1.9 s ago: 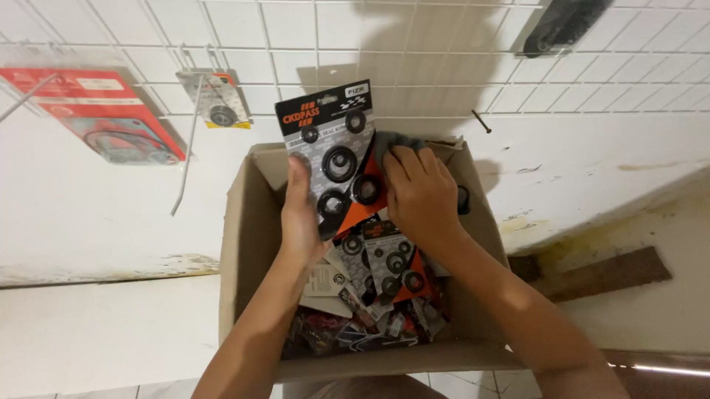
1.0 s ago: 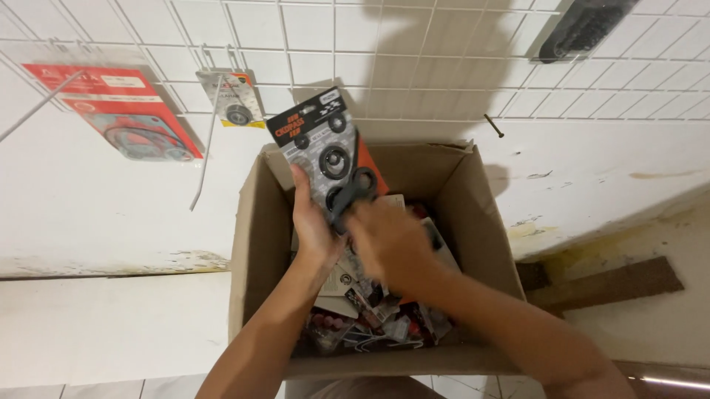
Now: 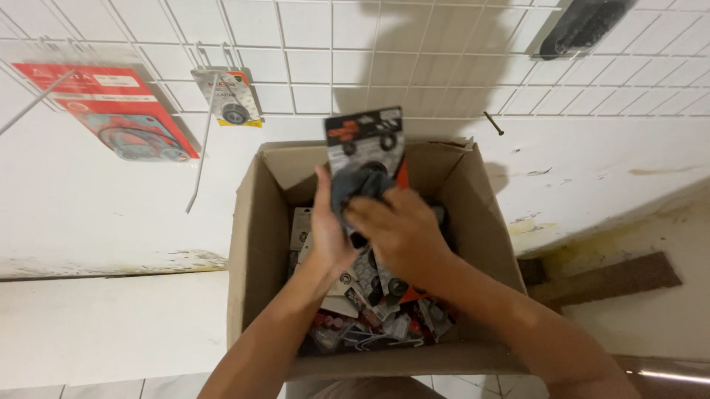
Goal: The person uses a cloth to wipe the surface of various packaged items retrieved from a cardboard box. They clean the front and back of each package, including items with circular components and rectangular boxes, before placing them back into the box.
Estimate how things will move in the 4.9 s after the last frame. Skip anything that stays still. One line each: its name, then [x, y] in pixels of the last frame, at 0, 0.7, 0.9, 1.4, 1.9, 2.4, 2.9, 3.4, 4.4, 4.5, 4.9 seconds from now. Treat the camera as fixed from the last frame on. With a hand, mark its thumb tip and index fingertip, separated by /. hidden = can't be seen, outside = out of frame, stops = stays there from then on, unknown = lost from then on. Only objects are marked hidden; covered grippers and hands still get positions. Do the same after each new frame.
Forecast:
black and orange seal kit package: [366, 168] [352, 161] [355, 163] [361, 162] [383, 188] [381, 185] [358, 169] [337, 162] outside outside outside
dark gray cloth: [361, 188] [350, 214] [369, 172] [361, 185] [383, 146] [404, 134] [357, 191] [367, 241] hidden hidden hidden
left hand: [312, 160]/[371, 159] [308, 167]/[351, 160] [319, 154]/[330, 147] [324, 169]/[358, 158] [355, 178]/[354, 161] [353, 172]/[352, 158] [333, 148]/[331, 145] [314, 158]/[313, 139] outside outside outside
right hand: [369, 214]/[345, 207] [346, 254]/[338, 239] [384, 170]/[380, 156] [366, 205]/[358, 197] [397, 172]/[393, 159] [413, 158]/[408, 145] [363, 211]/[365, 204] [372, 217]/[382, 200] outside outside outside

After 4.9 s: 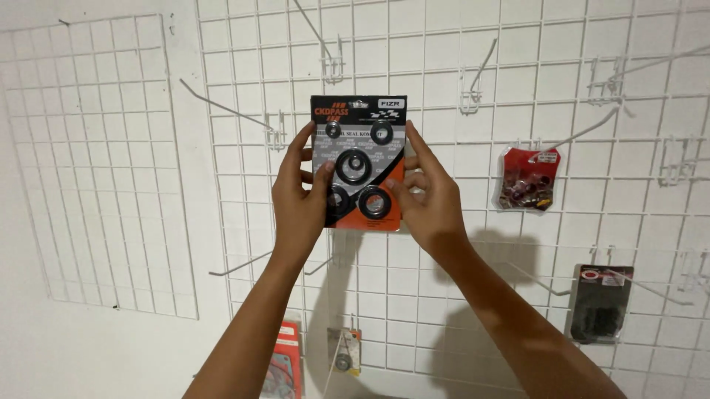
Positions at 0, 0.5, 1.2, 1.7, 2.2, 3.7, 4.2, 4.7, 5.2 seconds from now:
black and orange seal kit package: [358, 163] [350, 153] [346, 101] [346, 62] [352, 10] hidden hidden hidden hidden
dark gray cloth: hidden hidden hidden hidden hidden [412, 229] [417, 253] [405, 287] [428, 298]
small white and yellow bearing package: hidden hidden hidden hidden hidden hidden [390, 313] [396, 285] [414, 314]
left hand: [326, 164]/[308, 126] [317, 154]/[297, 112] [305, 113]/[294, 58] [299, 76]/[287, 8] [318, 68]/outside [402, 278]/[397, 268] [366, 310]/[362, 310] [396, 257]/[398, 268] [402, 288]/[406, 289]
right hand: [392, 182]/[413, 123] [385, 169]/[403, 109] [390, 118]/[399, 63] [397, 89]/[410, 22] [404, 97]/[432, 21] [430, 236]/[424, 228] [420, 257]/[430, 251] [409, 301]/[404, 280] [436, 293]/[426, 283]

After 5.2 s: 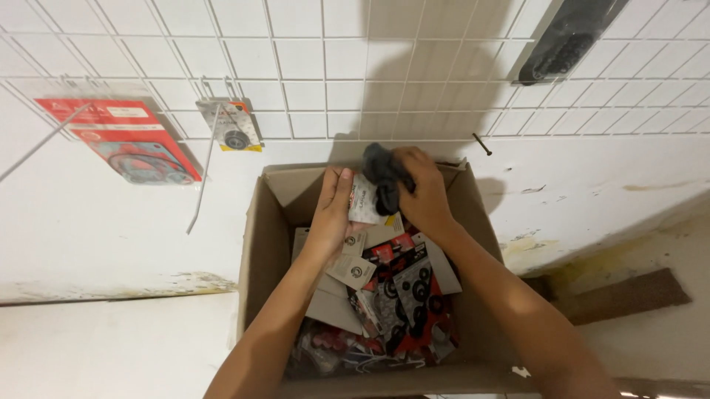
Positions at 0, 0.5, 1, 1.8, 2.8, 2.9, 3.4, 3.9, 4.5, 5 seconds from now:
dark gray cloth: [385, 176] [377, 185] [366, 206] [381, 186] [368, 217] [373, 202] [365, 210] [376, 196] [372, 201] [364, 217]
small white and yellow bearing package: [366, 199] [357, 204] [362, 216] [374, 221] [370, 223] [367, 225] [371, 224] [372, 228] [367, 221] [343, 205]
left hand: [347, 168]/[356, 167] [359, 200]/[362, 183] [336, 188]/[372, 201] [358, 180]/[362, 189] [347, 199]/[369, 208] [355, 192]/[378, 201] [359, 204]/[377, 221] [363, 197]/[381, 205] [346, 191]/[369, 195] [306, 189]/[341, 191]
right hand: [396, 168]/[383, 157] [381, 191]/[382, 169] [377, 226]/[364, 208] [399, 200]/[384, 181] [385, 236]/[365, 225] [393, 217]/[376, 210] [381, 231]/[359, 218] [396, 216]/[382, 204] [395, 218]/[378, 211] [373, 235]/[366, 229]

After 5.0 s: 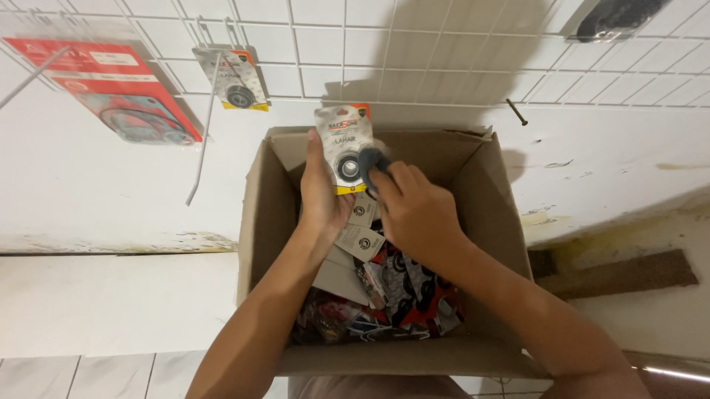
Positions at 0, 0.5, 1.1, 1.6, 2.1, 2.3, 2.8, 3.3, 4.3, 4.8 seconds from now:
dark gray cloth: [373, 166] [359, 192] [364, 194] [373, 165] [381, 137] [369, 171] [395, 124] [367, 167] [378, 153] [383, 154]
small white and yellow bearing package: [347, 150] [348, 149] [356, 148] [374, 157] [377, 165] [378, 167] [382, 170] [382, 169] [378, 168] [376, 172]
left hand: [305, 130]/[345, 133] [315, 133]/[363, 124] [332, 129]/[378, 124] [343, 128]/[400, 140] [333, 127]/[391, 148] [353, 125]/[404, 150] [364, 140]/[392, 158] [365, 142]/[389, 162] [355, 140]/[391, 154] [341, 137]/[390, 153]
right hand: [382, 186]/[375, 179] [374, 203]/[365, 200] [362, 203]/[364, 189] [388, 191]/[367, 180] [413, 155]/[390, 146] [384, 190]/[359, 181] [413, 146]/[402, 127] [373, 188]/[361, 173] [391, 174]/[375, 161] [402, 171]/[390, 163]

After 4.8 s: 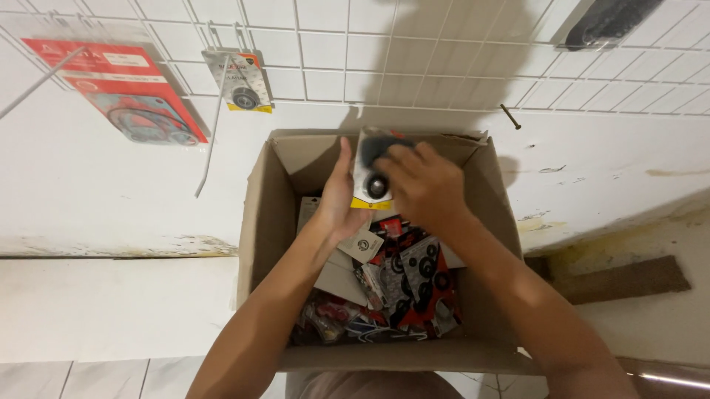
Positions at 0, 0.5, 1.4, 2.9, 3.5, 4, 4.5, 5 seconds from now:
dark gray cloth: [383, 152] [374, 161] [376, 167] [370, 179] [366, 188] [381, 154] [388, 140] [374, 152]
small white and yellow bearing package: [376, 170] [382, 171] [384, 174] [347, 151] [362, 154] [374, 165] [383, 169] [379, 173]
left hand: [341, 135]/[389, 151] [346, 138]/[390, 159] [343, 129]/[397, 156] [305, 137]/[350, 132] [336, 133]/[381, 123] [352, 129]/[389, 145] [365, 135]/[398, 152] [353, 134]/[386, 154]
right hand: [401, 169]/[390, 161] [385, 184]/[368, 172] [384, 190]/[368, 178] [384, 198]/[372, 191] [377, 198]/[368, 189] [414, 173]/[394, 165] [411, 166]/[398, 153] [395, 174]/[379, 165]

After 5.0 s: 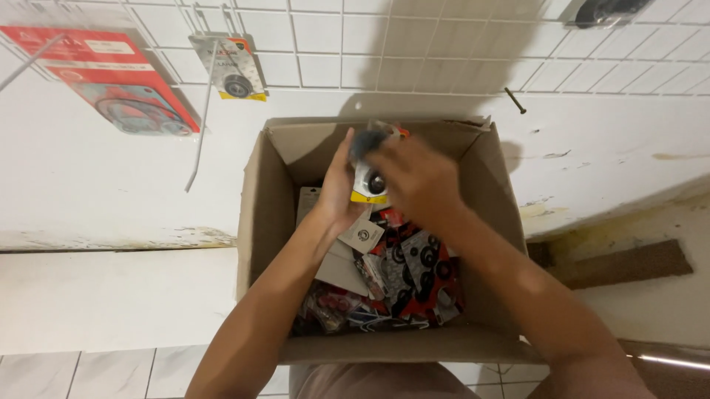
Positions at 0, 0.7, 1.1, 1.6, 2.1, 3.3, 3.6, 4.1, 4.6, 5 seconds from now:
dark gray cloth: [369, 143] [369, 138] [388, 119] [376, 140] [368, 158] [364, 150] [366, 162] [387, 141] [379, 138] [387, 130]
small white and yellow bearing package: [375, 165] [374, 167] [376, 165] [369, 156] [337, 141] [354, 149] [369, 156] [373, 165] stops
left hand: [348, 125]/[381, 146] [340, 123]/[388, 148] [344, 122]/[390, 150] [346, 127]/[372, 134] [296, 119]/[343, 111] [325, 115]/[365, 121] [351, 125]/[375, 151] [357, 128]/[387, 129] [354, 135]/[383, 147] [360, 137]/[387, 146]
right hand: [391, 165]/[375, 156] [387, 158]/[376, 149] [408, 133]/[391, 126] [397, 161]/[381, 153] [378, 178]/[368, 173] [394, 165]/[376, 157] [378, 180]/[362, 182] [397, 155]/[385, 153] [400, 152]/[384, 143] [408, 153]/[393, 138]

